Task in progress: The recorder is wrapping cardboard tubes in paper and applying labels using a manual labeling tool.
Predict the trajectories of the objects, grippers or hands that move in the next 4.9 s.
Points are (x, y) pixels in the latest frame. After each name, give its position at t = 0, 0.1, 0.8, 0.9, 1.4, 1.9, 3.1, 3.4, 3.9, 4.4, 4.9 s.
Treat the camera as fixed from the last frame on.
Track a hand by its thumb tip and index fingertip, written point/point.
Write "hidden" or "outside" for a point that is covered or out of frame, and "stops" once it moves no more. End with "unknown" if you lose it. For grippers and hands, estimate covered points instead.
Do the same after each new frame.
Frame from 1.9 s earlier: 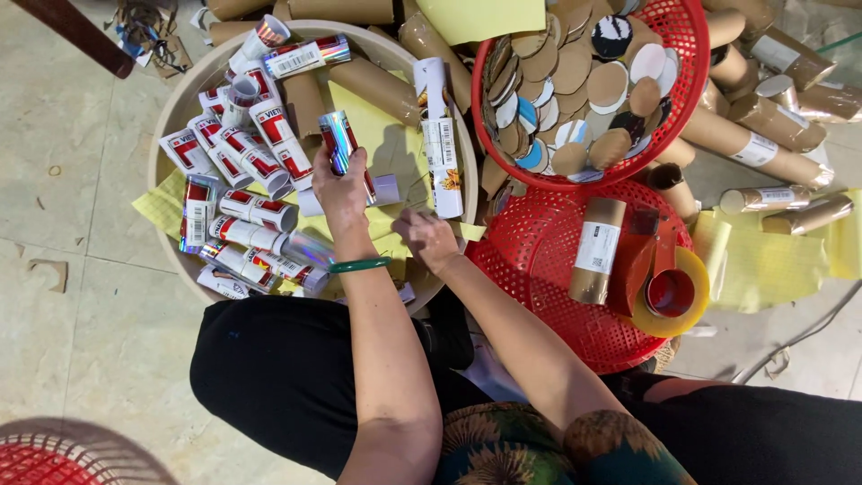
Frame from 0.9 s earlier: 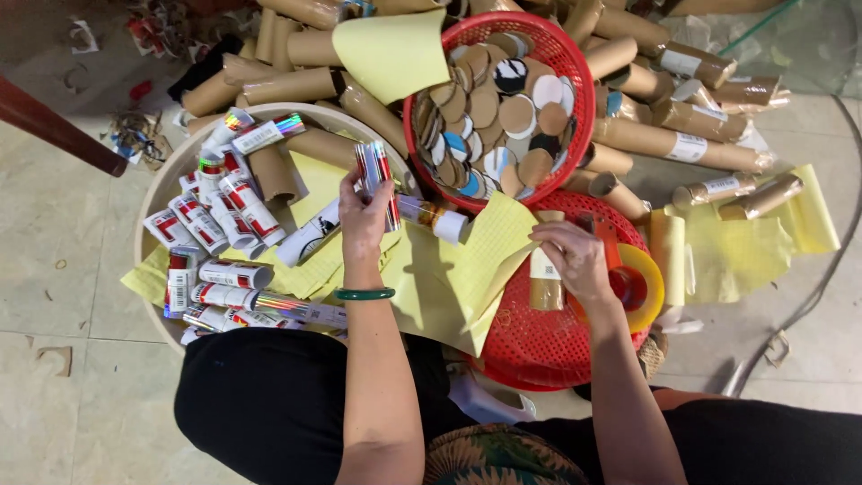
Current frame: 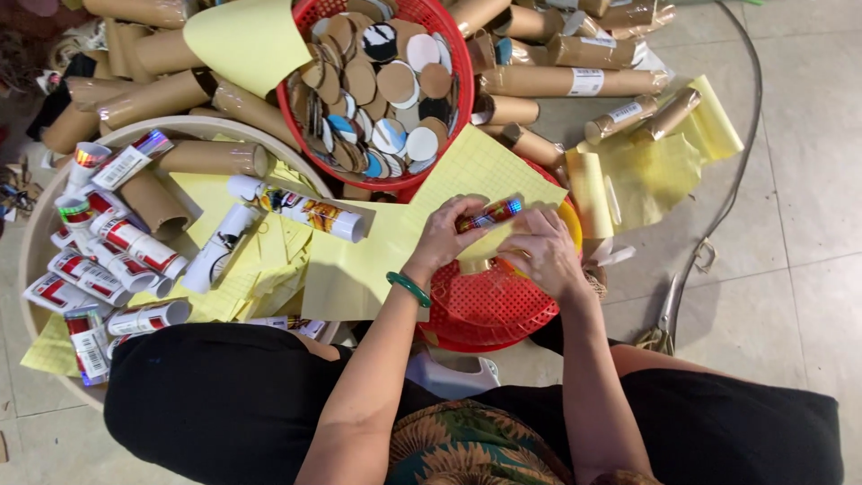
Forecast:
yellow grid backing sheet: (482, 182) (481, 182) (491, 193) (496, 197) (475, 180) (436, 190) (469, 219) (472, 224) (414, 185) (416, 205) (447, 216)
cardboard tube with white shipping label: (474, 259) (474, 259) (474, 259) (474, 259) (474, 259) (474, 259) (474, 259) (474, 259) (462, 228) (529, 197) (523, 209)
left hand: (485, 232)/(481, 205) (482, 235)/(479, 210) (465, 200)/(463, 190) (455, 192)/(450, 182) (475, 204)/(482, 187) (448, 186)/(455, 182) (486, 225)/(483, 203) (478, 246)/(474, 206) (429, 205)/(409, 180) (433, 221)/(438, 181) (445, 223)/(448, 185)
right hand: (502, 256)/(504, 245) (497, 252)/(500, 242) (476, 245)/(473, 215) (479, 239)/(479, 208) (476, 223)/(486, 191) (456, 235)/(479, 188) (502, 230)/(493, 209) (496, 213)/(487, 208) (439, 238)/(475, 175) (496, 224)/(495, 167) (493, 237)/(469, 186)

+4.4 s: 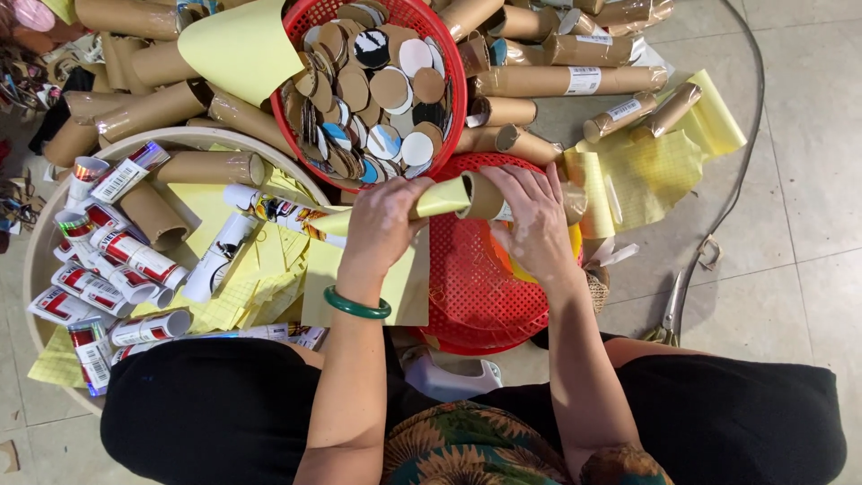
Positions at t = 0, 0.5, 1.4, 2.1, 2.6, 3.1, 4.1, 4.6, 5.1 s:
yellow grid backing sheet: (411, 206) (443, 217) hidden (474, 203) (473, 223) (477, 217) (481, 214) (481, 214) hidden
cardboard tube with white shipping label: (519, 199) (516, 210) (474, 226) (473, 217) (471, 226) (477, 224) (475, 210) stops
white cardboard disc cap: hidden hidden hidden hidden hidden hidden (415, 156) (469, 200) (477, 201)
orange tape dispenser with yellow tape roll: (539, 245) (539, 245) (539, 245) (539, 245) (539, 245) (539, 245) (544, 214) stops
left hand: (429, 222)/(432, 181) (441, 223)/(443, 185) (488, 205)/(481, 166) (434, 178)/(446, 163) (467, 224)/(463, 199) (465, 215)/(463, 202) (418, 163)/(396, 150) (461, 185)/(455, 183) (471, 184)/(460, 184)
right hand: (491, 223)/(488, 166) (489, 237)/(463, 187) (449, 235)/(461, 193) (458, 235)/(482, 188) (462, 246)/(464, 194) (473, 215)/(469, 197) (506, 201)/(506, 190) (485, 260)/(525, 203) (498, 254)/(530, 199)

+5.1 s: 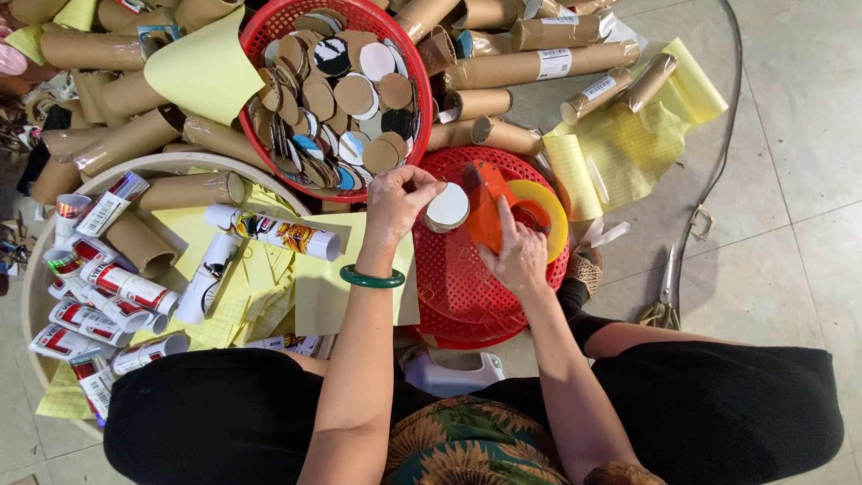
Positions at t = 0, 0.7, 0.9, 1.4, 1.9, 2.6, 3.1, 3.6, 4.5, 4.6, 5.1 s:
cardboard tube with white shipping label: (446, 213) (446, 213) (446, 213) (446, 213) (446, 225) (423, 193) stops
white cardboard disc cap: (447, 203) (437, 209) (437, 209) (437, 209) (446, 217) (425, 187) stops
orange tape dispenser with yellow tape roll: (512, 216) (530, 268) (502, 291) (550, 304) (513, 283) (518, 267) (526, 258) (515, 267) (513, 269) (528, 256) (512, 260)
left hand: (442, 186)/(432, 186) (427, 182)/(435, 187) (447, 221)/(457, 223) (403, 168)/(401, 169) (478, 248)/(448, 199) (440, 255)/(426, 169) (455, 207)/(443, 151) (432, 201)/(453, 221) (442, 218)/(448, 218) (406, 174)/(412, 177) (419, 181)/(404, 163)
right hand: (480, 251)/(506, 193) (542, 321)/(555, 249) (517, 346)/(526, 267) (565, 340)/(565, 279) (509, 301)/(522, 251) (535, 306)/(537, 245) (542, 295)/(541, 236) (540, 313)/(531, 244) (544, 319)/(533, 244) (568, 310)/(549, 238) (515, 283)/(523, 228)

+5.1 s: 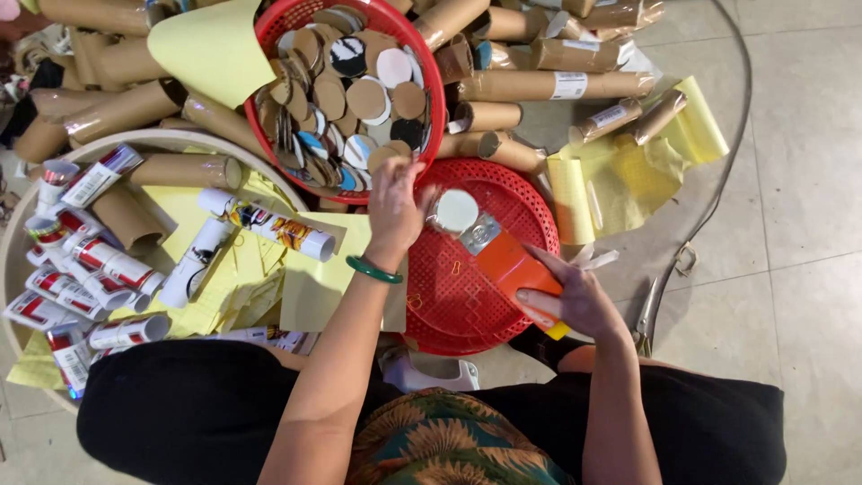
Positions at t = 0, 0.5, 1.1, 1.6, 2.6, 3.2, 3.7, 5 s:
cardboard tube with white shipping label: (453, 216) (465, 204) (457, 226) (468, 231) (528, 162) (545, 111) stops
white cardboard disc cap: (455, 210) (469, 200) (439, 197) (432, 204) (508, 113) hidden hidden hidden
orange tape dispenser with yellow tape roll: (515, 272) (533, 251) (526, 230) stops
left hand: (433, 183)/(421, 163) (483, 198)/(461, 168) (466, 193)/(436, 178) (474, 207)/(467, 180) (466, 209)/(460, 196) (292, 265)/(294, 247) (136, 273)/(137, 256) (146, 265)/(161, 281)
right hand: (517, 296)/(530, 242) (488, 282)/(515, 226) (456, 272)/(485, 229) (458, 280)/(488, 238) (541, 214)/(528, 193) (391, 221)/(385, 208) (218, 238)/(212, 223) (175, 244)/(198, 224)

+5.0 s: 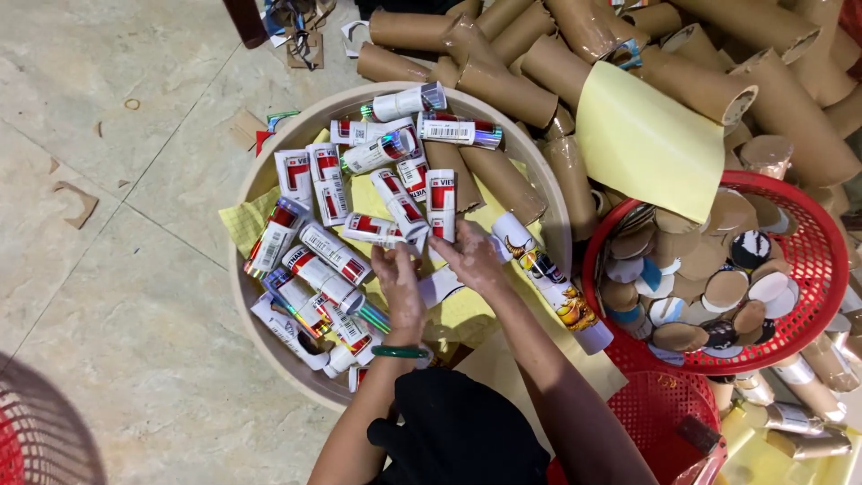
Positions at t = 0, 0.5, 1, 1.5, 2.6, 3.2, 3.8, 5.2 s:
bunch of red and white sticker rolls: (408, 212) (411, 215) (510, 284) (509, 298) (495, 310) stops
red and white sticker roll with yellow star: (323, 279) (323, 279) (323, 279) (323, 279) (399, 316) (551, 311) (648, 374) (663, 428)
silver holographic sticker roll: (390, 337) (390, 337) (390, 337) (390, 337) (440, 328) (588, 329) (621, 411) (635, 420)
white barcode label: hidden hidden hidden hidden (403, 309) (543, 311) (628, 354) hidden
left hand: (403, 243)/(377, 244) (419, 231)/(407, 246) (499, 318)/(484, 310) (487, 349)/(481, 319) (414, 349)/(416, 332) (541, 348)/(524, 322) (605, 380)/(585, 361) (646, 422)/(644, 399)
right hand: (429, 240)/(444, 228) (424, 230)/(448, 247) (527, 328)/(513, 313) (531, 316)/(550, 301) (440, 346)/(443, 309) (567, 313)/(605, 289) (645, 384)/(671, 357) (716, 439)/(720, 446)

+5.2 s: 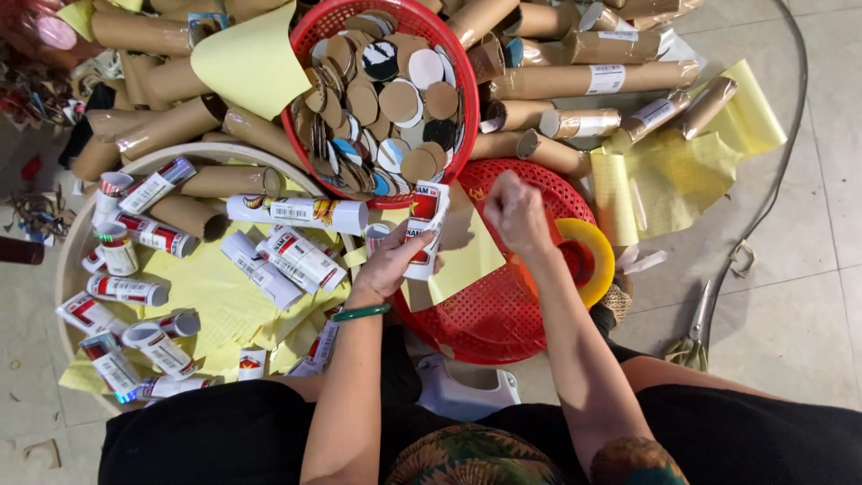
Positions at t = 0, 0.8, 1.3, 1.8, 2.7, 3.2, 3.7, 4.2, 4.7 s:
red and white sticker roll with yellow star: (424, 229) (399, 202) (411, 213) (467, 200) (399, 187) (377, 229) (392, 230) (379, 222) (375, 221)
white barcode label: hidden (477, 218) (474, 221) (501, 209) (454, 196) (413, 236) (451, 213) (433, 218) (407, 204)
short plain cardboard tube with taped end: (552, 154) (552, 154) (552, 154) (552, 154) (536, 140) (461, 243) (454, 250) stops
left hand: (426, 234)/(432, 218) (417, 210)/(412, 194) (435, 218)/(430, 208) (481, 211)/(463, 188) (444, 195)/(428, 187) (408, 230)/(394, 215) (421, 227)/(407, 223) (415, 229)/(399, 208) (409, 223)/(377, 210)
right hand: (493, 194)/(498, 195) (491, 194)/(485, 192) (480, 207)/(479, 198) (516, 173)/(515, 177) (545, 159)/(556, 148) (469, 221)/(477, 191) (474, 221)/(468, 214) (464, 229)/(464, 231) (467, 230)/(464, 231)

